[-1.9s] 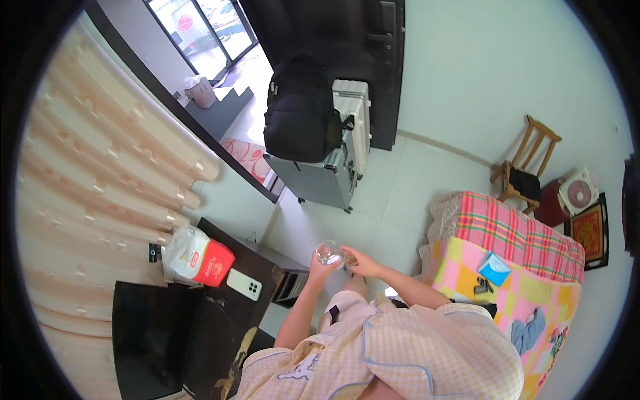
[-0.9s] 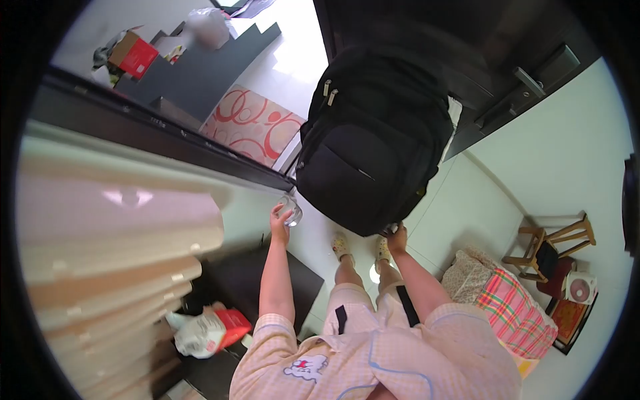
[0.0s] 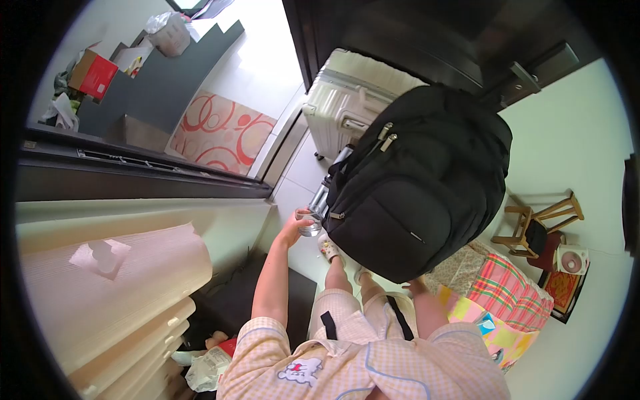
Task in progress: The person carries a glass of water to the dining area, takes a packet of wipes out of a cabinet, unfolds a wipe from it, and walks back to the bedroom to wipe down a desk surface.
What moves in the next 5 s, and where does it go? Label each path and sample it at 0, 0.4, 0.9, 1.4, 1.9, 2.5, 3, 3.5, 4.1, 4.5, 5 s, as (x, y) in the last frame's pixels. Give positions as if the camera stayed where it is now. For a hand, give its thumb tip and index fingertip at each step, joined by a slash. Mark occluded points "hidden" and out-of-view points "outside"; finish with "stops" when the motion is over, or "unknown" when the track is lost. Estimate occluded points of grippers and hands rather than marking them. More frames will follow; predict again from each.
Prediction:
clear drinking glass: (309, 224) (363, 234) (352, 228) (242, 150) (213, 85) (219, 29) (208, 12) outside outside outside outside
grey suitcase: (330, 185) (368, 192) (386, 193) (386, 193) hidden hidden hidden hidden hidden hidden hidden
black backpack: (420, 180) (458, 200) (487, 191) (487, 191) (487, 191) hidden hidden hidden hidden hidden hidden
left hand: (311, 223)/(309, 212) (362, 233)/(356, 220) (350, 227)/(339, 208) (261, 165)/(249, 138) (230, 99)/(224, 85) (228, 45)/(224, 39) (216, 23)/(216, 19) outside outside outside outside
right hand: (408, 258)/(409, 260) (435, 264)/(432, 265) (404, 280)/(401, 271) (256, 177)/(267, 137) (227, 111)/(239, 85) (228, 51)/(236, 35) (214, 29)/(225, 19) outside outside outside outside

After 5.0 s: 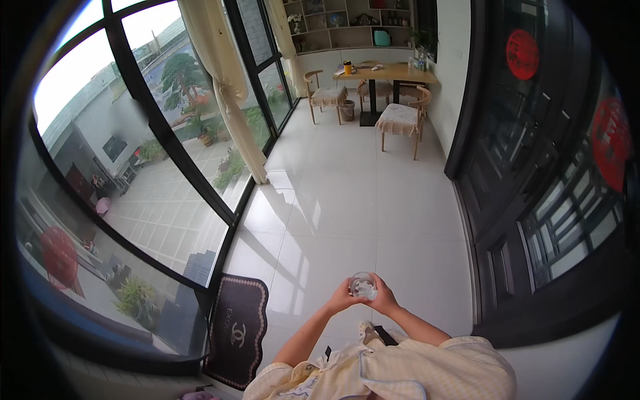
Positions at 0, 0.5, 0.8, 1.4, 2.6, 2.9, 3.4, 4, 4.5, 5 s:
clear drinking glass: (363, 287) (323, 179) (325, 140) (327, 98) (338, 68) (341, 68) (340, 69) (340, 69) hidden hidden
white cabinet door: hidden (320, 64) (320, 64) (320, 64) (320, 64) (320, 64) (320, 64) (320, 64) (320, 64) (305, 61)
white cabinet door with teal sticker inside: hidden (352, 57) (352, 57) (352, 57) (352, 57) (352, 57) (352, 57) (352, 57) (352, 57) (329, 64)
left hand: (367, 300)/(359, 282) (326, 187)/(323, 178) (326, 148)/(325, 142) (327, 100)/(325, 98) (334, 70)/(335, 68) (335, 70)/(337, 69) (305, 69)/(305, 70) (302, 65)/(302, 66) (307, 58)/(307, 58) (314, 56)/(315, 53)
right hand: (360, 300)/(372, 274) (323, 188)/(329, 171) (323, 144)/(330, 132) unknown

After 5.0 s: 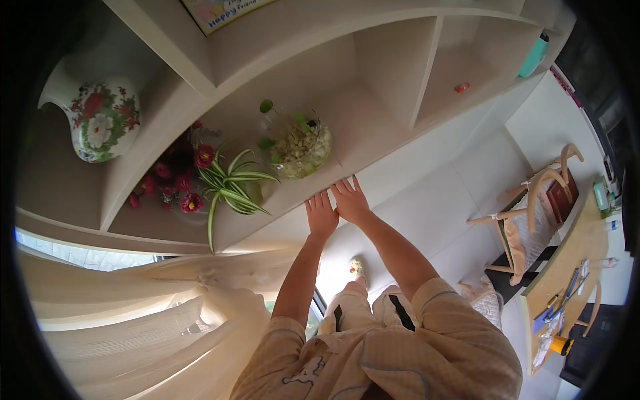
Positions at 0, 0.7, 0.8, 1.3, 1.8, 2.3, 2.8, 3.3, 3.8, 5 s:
white cabinet door: (285, 228) (301, 275) (294, 281) (291, 286) (293, 289) (282, 285) (271, 286) stops
white cabinet door with teal sticker inside: (380, 178) (417, 199) (423, 199) (437, 191) (448, 187) (447, 182) stops
white and red plastic bag: hidden (307, 196) (307, 196) (307, 196) (307, 196) (307, 196) (295, 192) (286, 189) (296, 182) (278, 184)
left hand: (335, 207)/(324, 186) (344, 297)/(339, 296) (336, 310)/(332, 311) (317, 328)/(313, 320) (317, 320)/(303, 319) (319, 314)/(302, 303) (293, 223)/(270, 227) (280, 206)/(267, 211) (282, 205)/(266, 210) (277, 205)/(262, 208)
right hand: (338, 203)/(332, 183) (423, 257)/(422, 254) (439, 256)/(440, 254) (476, 244)/(480, 233) (491, 234)/(503, 219) (399, 249)/(394, 239) (313, 207)/(305, 200) (297, 188)/(287, 185) (309, 165)/(307, 162) (293, 188)/(283, 181)

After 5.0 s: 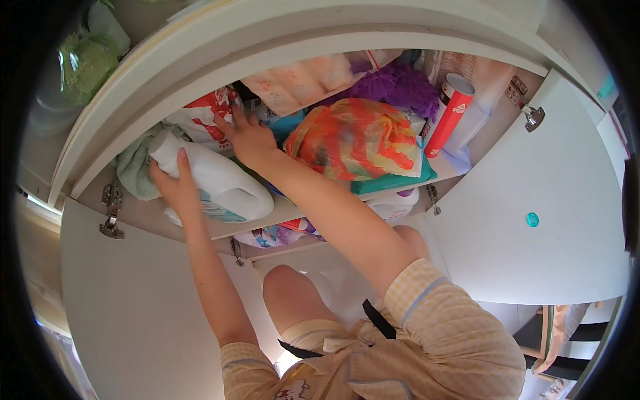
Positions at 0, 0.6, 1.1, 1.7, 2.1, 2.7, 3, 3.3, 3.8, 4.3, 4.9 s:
orange and yellow patterned bag: (352, 140) (339, 143) (330, 149) (360, 136) (348, 139) (355, 143) stops
pale green cloth: (138, 168) (138, 168) (138, 168) (138, 168) (149, 145) (145, 152) (157, 143) (165, 132) (177, 123) (175, 127) (165, 132)
teal packet of wipes: hidden hidden hidden hidden hidden hidden hidden (149, 161) (149, 161) (149, 161) (163, 144)
left hand: (181, 151)/(157, 152) (179, 161)/(156, 162) (182, 167)/(155, 168) (164, 196)/(138, 191) (145, 162)/(127, 146) (151, 195)/(135, 181) (145, 168)/(141, 160) (139, 147)/(138, 139) (130, 118)/(130, 113) (145, 116)/(142, 108) (159, 158)/(149, 139)
right hand: (238, 136)/(222, 116) (339, 139)/(348, 123) (332, 156)/(329, 132) (337, 147)/(330, 137) (324, 148)/(305, 137) (277, 197)/(261, 189) (276, 198)/(258, 189) (275, 197)/(258, 187) (275, 198)/(259, 188) (235, 173)/(212, 170) (167, 135)/(155, 109)

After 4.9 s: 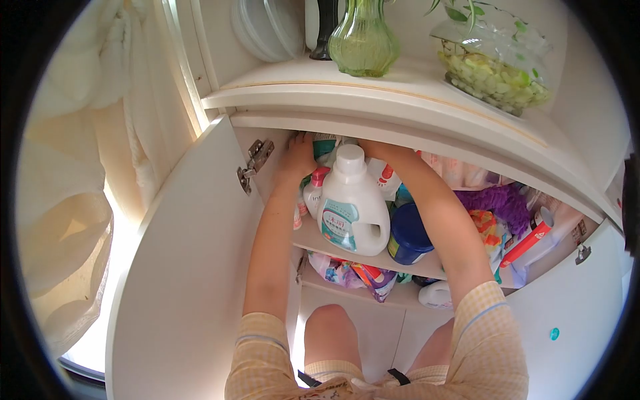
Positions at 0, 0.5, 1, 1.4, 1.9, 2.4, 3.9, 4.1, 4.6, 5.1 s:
white cabinet door: (185, 270) (185, 270) (185, 270) (185, 270) (185, 270) (185, 270) (327, 257) (345, 240) (342, 227) (355, 239)
white cabinet door with teal sticker inside: (558, 320) (558, 320) (558, 320) (558, 320) (558, 320) (558, 320) (558, 320) (558, 320) (601, 295) hidden
pale green cloth: (345, 141) (347, 142) (337, 141) (340, 139) (328, 140) (328, 140) hidden hidden hidden hidden
teal packet of wipes: (323, 146) (326, 151) (287, 171) (303, 209) (317, 206) (365, 233) (562, 295) (594, 282) (606, 316) (598, 265)
left hand: (309, 154)/(309, 132) (315, 131)/(317, 115) (271, 190)/(257, 179) (288, 229)/(286, 219) (307, 227)/(299, 213) (351, 253)/(339, 223) (431, 214)/(381, 224) (470, 188)/(435, 203) (471, 194)/(444, 194) (568, 313)/(548, 320)
right hand: (350, 145)/(349, 117) (359, 140)/(359, 120) (351, 129)/(351, 116) (358, 134)/(355, 121) (386, 168)/(381, 150) (377, 225)/(388, 182) (580, 293)/(582, 263) (610, 283)/(609, 287) unknown

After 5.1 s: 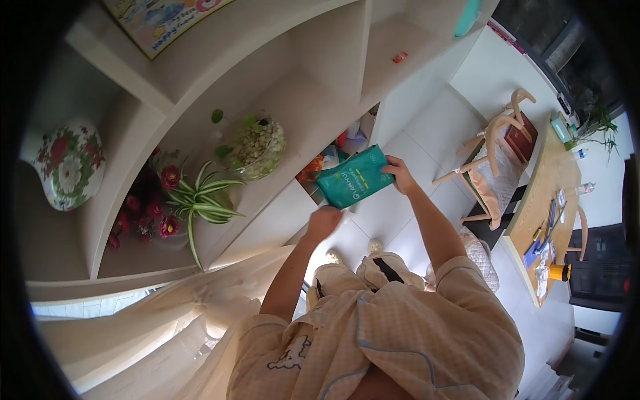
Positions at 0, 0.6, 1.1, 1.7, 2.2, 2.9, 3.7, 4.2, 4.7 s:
teal packet of wipes: (355, 177) (368, 175) (418, 181) (466, 255) (459, 339) (467, 391) (509, 386) (528, 374) (542, 365)
left hand: (341, 215)/(336, 220) (299, 205)/(298, 191) (383, 167)/(380, 174) (465, 236)/(467, 235) (474, 326)/(475, 322) (484, 386)/(481, 382) (517, 381)/(520, 378) (543, 357)/(540, 358) (549, 342)/(548, 344)
right hand: (382, 168)/(379, 163) (398, 153)/(395, 150) (448, 169)/(446, 166) (473, 248)/(483, 236) (475, 330)/(476, 328) (480, 389)/(479, 386) (517, 380)/(517, 379) (529, 388)/(530, 377) (544, 380)/(549, 377)

